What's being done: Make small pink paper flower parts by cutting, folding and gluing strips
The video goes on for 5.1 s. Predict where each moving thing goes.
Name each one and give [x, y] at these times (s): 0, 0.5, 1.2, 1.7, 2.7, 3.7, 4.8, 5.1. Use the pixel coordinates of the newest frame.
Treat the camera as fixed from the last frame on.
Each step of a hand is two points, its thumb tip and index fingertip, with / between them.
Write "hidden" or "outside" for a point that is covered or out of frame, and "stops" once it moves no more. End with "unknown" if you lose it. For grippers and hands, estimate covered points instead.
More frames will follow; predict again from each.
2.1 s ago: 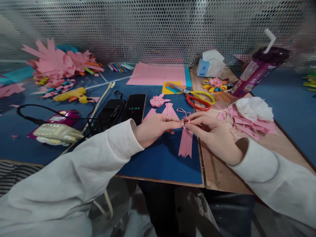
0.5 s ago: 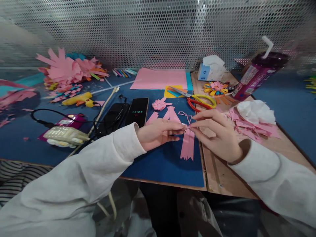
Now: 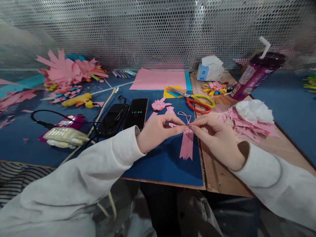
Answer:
thin pink paper loop: [188, 126] [187, 125] [188, 126] [188, 127] [191, 134] [195, 152] [194, 148] [194, 146]
left hand: [189, 128]/[185, 127] [187, 127]/[186, 128] [187, 128]/[186, 129] [186, 127]/[186, 128] [188, 138]/[190, 139] [192, 156]/[197, 158] [192, 153]/[196, 153] [193, 152]/[195, 152]
right hand: [191, 127]/[191, 128] [190, 128]/[189, 127] [191, 128]/[188, 128] [190, 128]/[188, 128] [197, 138]/[192, 137] [206, 150]/[197, 156] [200, 152]/[196, 151] [193, 155]/[194, 148]

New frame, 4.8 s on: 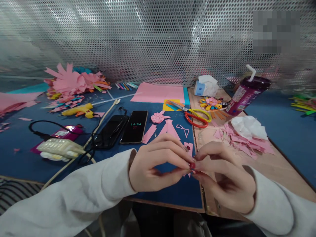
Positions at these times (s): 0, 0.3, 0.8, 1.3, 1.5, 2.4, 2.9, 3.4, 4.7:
thin pink paper loop: [193, 167] [193, 165] [193, 167] [193, 167] [193, 168] [194, 165] [192, 161] [190, 155] [194, 153]
left hand: [191, 172]/[195, 173] [192, 170]/[194, 171] [191, 170]/[195, 173] [192, 170]/[193, 172] [191, 171]/[194, 173] [192, 168]/[195, 168] [191, 166]/[196, 163] [192, 162]/[193, 159] [191, 160]/[191, 162]
right hand: [199, 171]/[195, 171] [192, 174]/[193, 167] [194, 172]/[196, 170] [194, 172]/[196, 170] [194, 173]/[196, 172] [196, 169]/[196, 169] [195, 165]/[193, 161] [207, 163]/[191, 156] [198, 151]/[200, 154]

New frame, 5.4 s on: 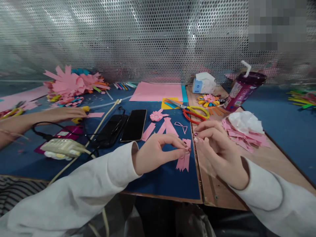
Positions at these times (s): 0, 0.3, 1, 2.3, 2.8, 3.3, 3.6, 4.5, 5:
thin pink paper loop: [189, 150] [188, 150] [187, 148] [188, 154] [186, 147] [192, 140] [187, 139] [187, 139] [187, 142]
left hand: [187, 153]/[187, 155] [186, 153]/[186, 154] [186, 152]/[186, 153] [189, 158]/[187, 161] [188, 151]/[186, 153] [182, 137]/[184, 148] [189, 147]/[191, 151] [187, 149]/[185, 153] [186, 149]/[183, 153]
right hand: [197, 141]/[196, 143] [199, 138]/[190, 141] [238, 101]/[234, 108] [189, 152]/[188, 154] [189, 148]/[187, 149] [200, 146]/[197, 149] [199, 155]/[186, 156] [194, 140]/[188, 135] [194, 140]/[190, 140]

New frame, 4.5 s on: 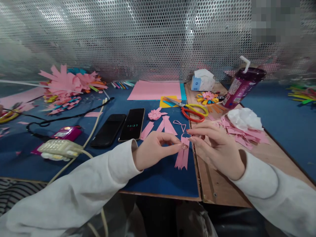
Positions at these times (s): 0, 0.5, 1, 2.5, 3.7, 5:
thin pink paper loop: [185, 138] [185, 141] [184, 138] [182, 143] [172, 135] [180, 135]
left hand: [185, 148]/[183, 151] [184, 148]/[181, 152] [183, 147]/[180, 151] [184, 152]/[182, 156] [176, 144]/[176, 145] [179, 142]/[177, 142]
right hand: [191, 138]/[186, 134] [191, 138]/[187, 139] [190, 135]/[186, 136] [184, 142]/[181, 146] [174, 136]/[172, 135] [183, 131]/[183, 135]

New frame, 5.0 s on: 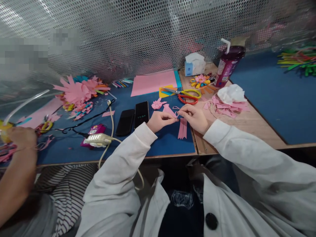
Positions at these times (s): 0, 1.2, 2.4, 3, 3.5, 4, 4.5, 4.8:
thin pink paper loop: [177, 115] [176, 104] [176, 105] stops
left hand: [177, 120]/[177, 121] [157, 101]/[161, 104] [158, 111]/[160, 106] [171, 119]/[168, 103] [152, 127]/[154, 107] [155, 126]/[156, 113] [152, 119]/[156, 110] [153, 121]/[157, 112]
right hand: [178, 112]/[179, 115] [176, 100]/[178, 103] [178, 103]/[176, 105] [177, 104]/[174, 106] stops

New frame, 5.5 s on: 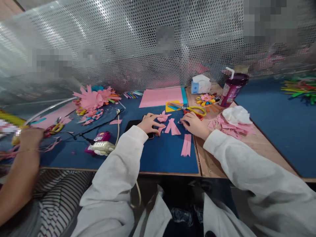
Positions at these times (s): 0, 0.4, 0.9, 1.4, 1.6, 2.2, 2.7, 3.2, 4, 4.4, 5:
short pink paper strip: [160, 129] [161, 128] [167, 127] [167, 129] [167, 129] [168, 128] [169, 129] [169, 130] [167, 128] [162, 127] [166, 127]
left hand: [160, 134]/[163, 128] [167, 129]/[165, 128] [171, 126]/[169, 131] [170, 125]/[170, 130] [171, 125]/[170, 131] [171, 128]/[171, 123] [171, 130]/[170, 127] [171, 133]/[171, 125] [171, 130]/[172, 128] [169, 121]/[169, 116] [171, 121]/[169, 124]
right hand: [182, 121]/[180, 124] [176, 124]/[174, 125] [172, 130]/[174, 132] [172, 130]/[174, 131] [172, 129]/[174, 130] [173, 130]/[174, 130] [173, 130]/[174, 130] [174, 128]/[174, 128] [174, 126]/[174, 124] [174, 127]/[174, 124] [191, 114]/[194, 111]

